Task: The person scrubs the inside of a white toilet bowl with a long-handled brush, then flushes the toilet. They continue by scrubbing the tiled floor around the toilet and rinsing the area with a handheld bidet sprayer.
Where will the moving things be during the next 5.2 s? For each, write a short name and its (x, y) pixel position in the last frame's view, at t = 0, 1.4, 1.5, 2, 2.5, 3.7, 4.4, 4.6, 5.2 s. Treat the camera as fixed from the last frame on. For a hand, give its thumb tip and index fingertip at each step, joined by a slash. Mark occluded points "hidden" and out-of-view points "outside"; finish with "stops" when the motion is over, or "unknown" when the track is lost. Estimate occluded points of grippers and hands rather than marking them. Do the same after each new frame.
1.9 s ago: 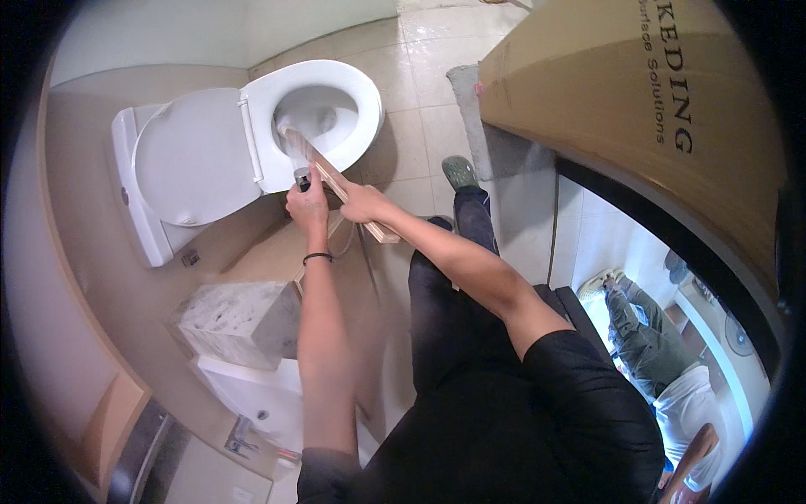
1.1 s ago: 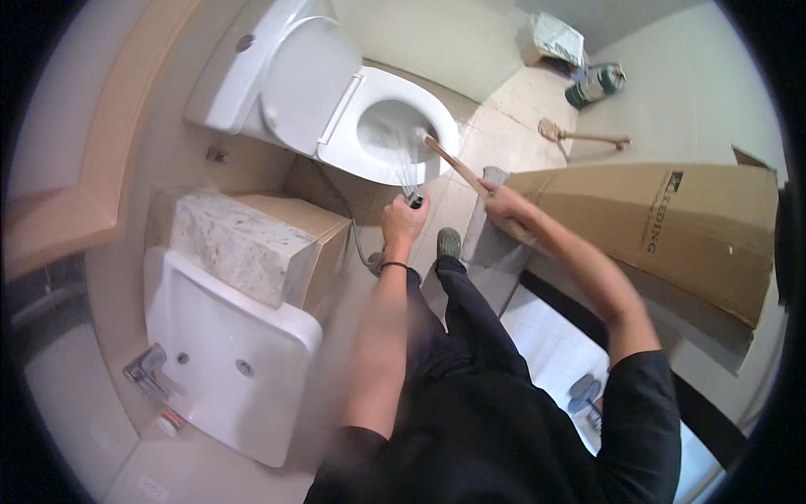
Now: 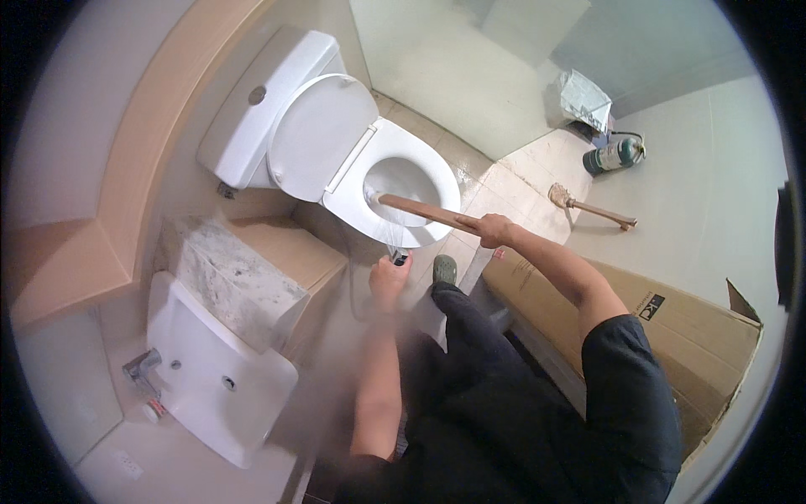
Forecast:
wooden stick brush with white cloth head: (435, 214) (456, 191) (461, 182) (464, 201) (461, 199) (394, 176) (402, 180) (402, 170) (414, 171)
chrome handheld bidet sprayer: (398, 258) (419, 265) (418, 266) (420, 266) (416, 274) (407, 287) (402, 284) (404, 282) (421, 280)
left hand: (411, 254)/(392, 268) (435, 261)/(415, 274) (434, 261)/(413, 273) (435, 262)/(412, 273) (430, 268)/(410, 280) (417, 279)/(401, 292) (411, 277)/(397, 289) (413, 274)/(399, 285) (430, 276)/(413, 287)
right hand: (485, 239)/(458, 218) (495, 210)/(477, 198) (500, 203)/(478, 190) (505, 222)/(480, 209) (496, 223)/(476, 211) (422, 180)/(411, 182) (424, 181)/(413, 184) (424, 174)/(419, 175) (440, 179)/(430, 181)

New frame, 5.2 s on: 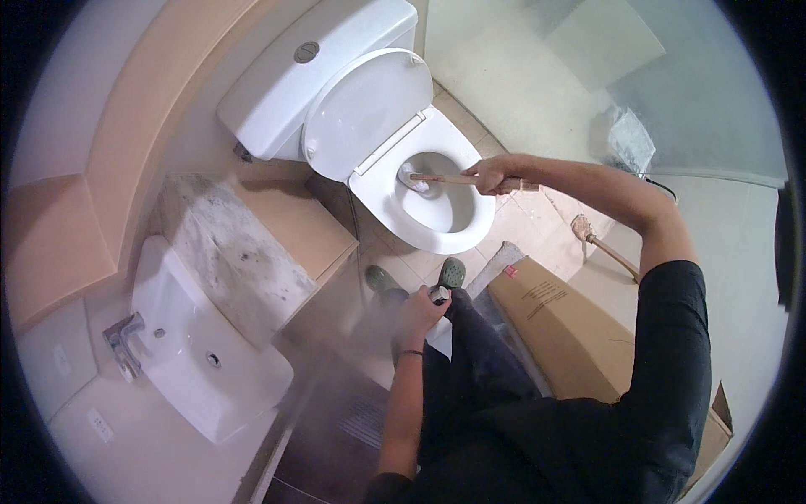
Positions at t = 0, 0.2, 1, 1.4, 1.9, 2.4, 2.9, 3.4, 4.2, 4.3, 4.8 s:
wooden stick brush with white cloth head: (461, 179) (456, 187) (446, 239) (460, 225) (461, 181) (450, 181) (447, 195) (441, 212) (447, 264) (457, 274) (436, 252)
chrome handheld bidet sprayer: (440, 295) (442, 294) (435, 295) (426, 302) (429, 299) (433, 291) (428, 299) (415, 271) (424, 263) (436, 264) (440, 241)
left hand: (451, 294)/(429, 299) (454, 294)/(433, 299) (450, 305)/(427, 294) (438, 309)/(416, 308) (437, 299)/(416, 301) (444, 292)/(424, 292) (436, 301)/(418, 301) (423, 275)/(407, 274) (432, 268)/(412, 268) (447, 267)/(423, 267) (455, 244)/(428, 247)
right hand: (487, 196)/(474, 192) (480, 196)/(456, 189) (442, 263)/(446, 272) (482, 249)/(488, 253) (484, 186)/(487, 179) (482, 166)/(482, 160) (492, 196)/(491, 186) (460, 218)/(458, 232) (448, 293)/(446, 295) (457, 305)/(455, 305) (436, 281)/(442, 269)

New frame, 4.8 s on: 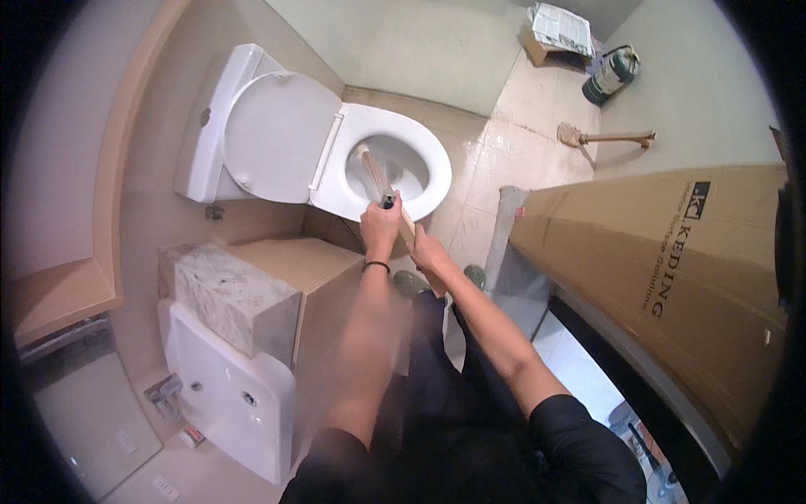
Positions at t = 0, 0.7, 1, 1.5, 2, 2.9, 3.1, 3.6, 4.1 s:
wooden stick brush with white cloth head: (402, 217) (420, 180) (390, 186) (412, 200) (394, 194) (448, 222) (462, 232) (395, 226) (400, 200)
chrome handheld bidet sprayer: (388, 200) (370, 202) (360, 213) (351, 218) (343, 214) (428, 204) (428, 213) (349, 232) (337, 264)
left hand: (400, 194)/(384, 213) (381, 193)/(371, 214) (370, 203)/(362, 223) (360, 210)/(354, 228) (352, 204)/(347, 222) (439, 200)/(417, 215) (440, 206)/(418, 221) (358, 221)/(354, 240) (344, 252)/(347, 271)
right hand: (415, 243)/(419, 231) (458, 242)/(454, 207) (428, 247)/(417, 211) (444, 265)/(433, 230) (418, 265)/(408, 227) (464, 294)/(466, 254) (482, 303)/(483, 264) (424, 275)/(411, 242) (435, 247)/(417, 217)

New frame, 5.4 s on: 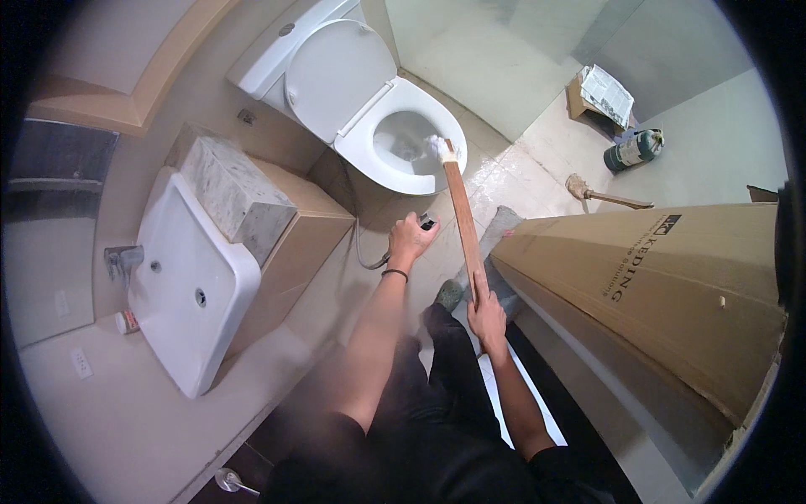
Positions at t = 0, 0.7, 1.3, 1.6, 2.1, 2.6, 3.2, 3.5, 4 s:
wooden stick brush with white cloth head: (467, 236) (413, 220) (356, 186) (329, 156) (258, 112) (396, 166) (490, 282) (472, 270) (435, 225)
chrome handheld bidet sprayer: (427, 222) (360, 215) (298, 144) (264, 117) (238, 135) (272, 140) (291, 139) (277, 146) (268, 138)
left hand: (439, 220)/(417, 227) (370, 204)/(360, 224) (305, 132)/(308, 155) (270, 106)/(278, 133) (238, 118)/(255, 136) (276, 128)/(283, 150) (304, 128)/(307, 155) (288, 133)/(291, 161) (271, 121)/(278, 140)
right hand: (472, 307)/(482, 274) (423, 280)/(433, 247) (363, 258)/(378, 218) (361, 262)/(370, 210) (328, 160)/(297, 112) (407, 269)/(430, 220) (486, 293)/(474, 297) (466, 281)/(460, 286) (430, 290)/(454, 268)

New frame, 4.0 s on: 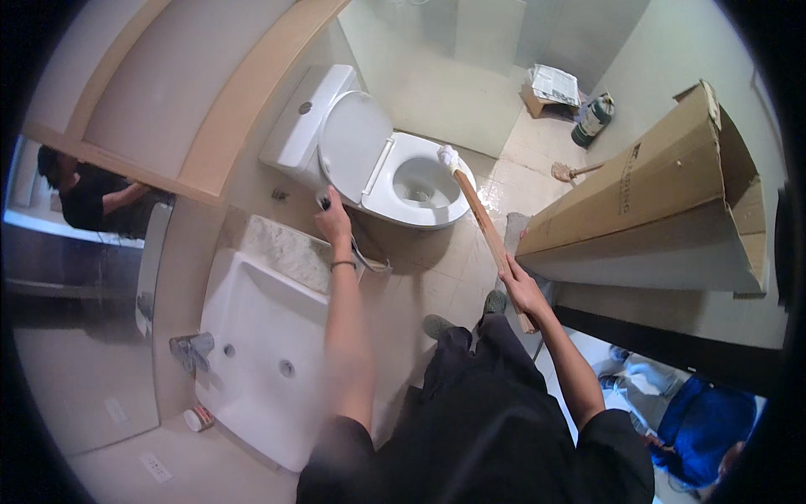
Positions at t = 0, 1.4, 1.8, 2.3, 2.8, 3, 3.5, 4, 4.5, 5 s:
wooden stick brush with white cloth head: (486, 227) (480, 262) (482, 275) (483, 275) (508, 280) (510, 274) (499, 235) (536, 258) (573, 277) (591, 265)
chrome handheld bidet sprayer: (324, 202) (307, 127) (376, 178) (407, 240) (408, 247) (402, 250) (429, 257) (455, 264) (452, 268) (448, 279)
left hand: (327, 185)/(330, 203) (321, 118)/(324, 139) (387, 170)/(379, 185) (416, 230)/(410, 243) (418, 238)/(414, 247) (415, 241)/(412, 251) (399, 222)/(392, 231) (466, 261)/(454, 266) (462, 267)/(448, 274) (459, 278)/(446, 280)
right hand: (502, 274)/(510, 254) (496, 303)/(502, 284) (496, 314)/(502, 294) (496, 339)/(508, 311) (503, 333)/(519, 312) (501, 328)/(517, 310) (481, 286)/(495, 272) (531, 295)/(541, 284) (565, 304)/(571, 298) (584, 299)/(592, 292)

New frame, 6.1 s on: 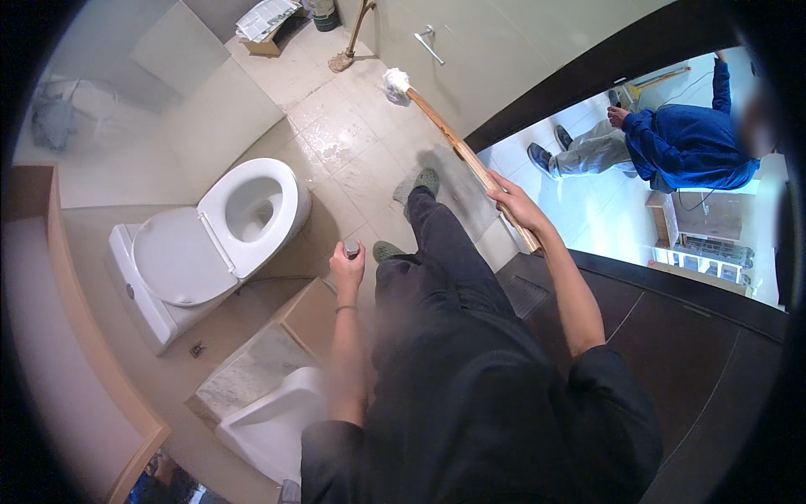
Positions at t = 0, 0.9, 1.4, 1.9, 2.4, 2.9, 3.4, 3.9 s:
wooden stick brush with white cloth head: (466, 154) (464, 152) (465, 147) (459, 154) (451, 150) (456, 127) (443, 137) (431, 126)
chrome handheld bidet sprayer: (351, 249) (379, 243) (371, 251) (375, 240) (390, 189) (413, 141) (398, 141) (379, 152)
left hand: (361, 240)/(352, 252) (386, 238)/(372, 245) (381, 246)/(366, 253) (385, 239)/(370, 245) (399, 187)/(385, 199) (417, 139)/(407, 149) (402, 137)/(395, 147) (383, 146)/(378, 158)
right hand: (488, 190)/(489, 173) (486, 189)/(488, 168) (482, 180)/(484, 165) (478, 190)/(481, 177) (477, 182)/(479, 164) (485, 153)/(481, 137) (479, 171)/(477, 154) (464, 150)/(458, 135)

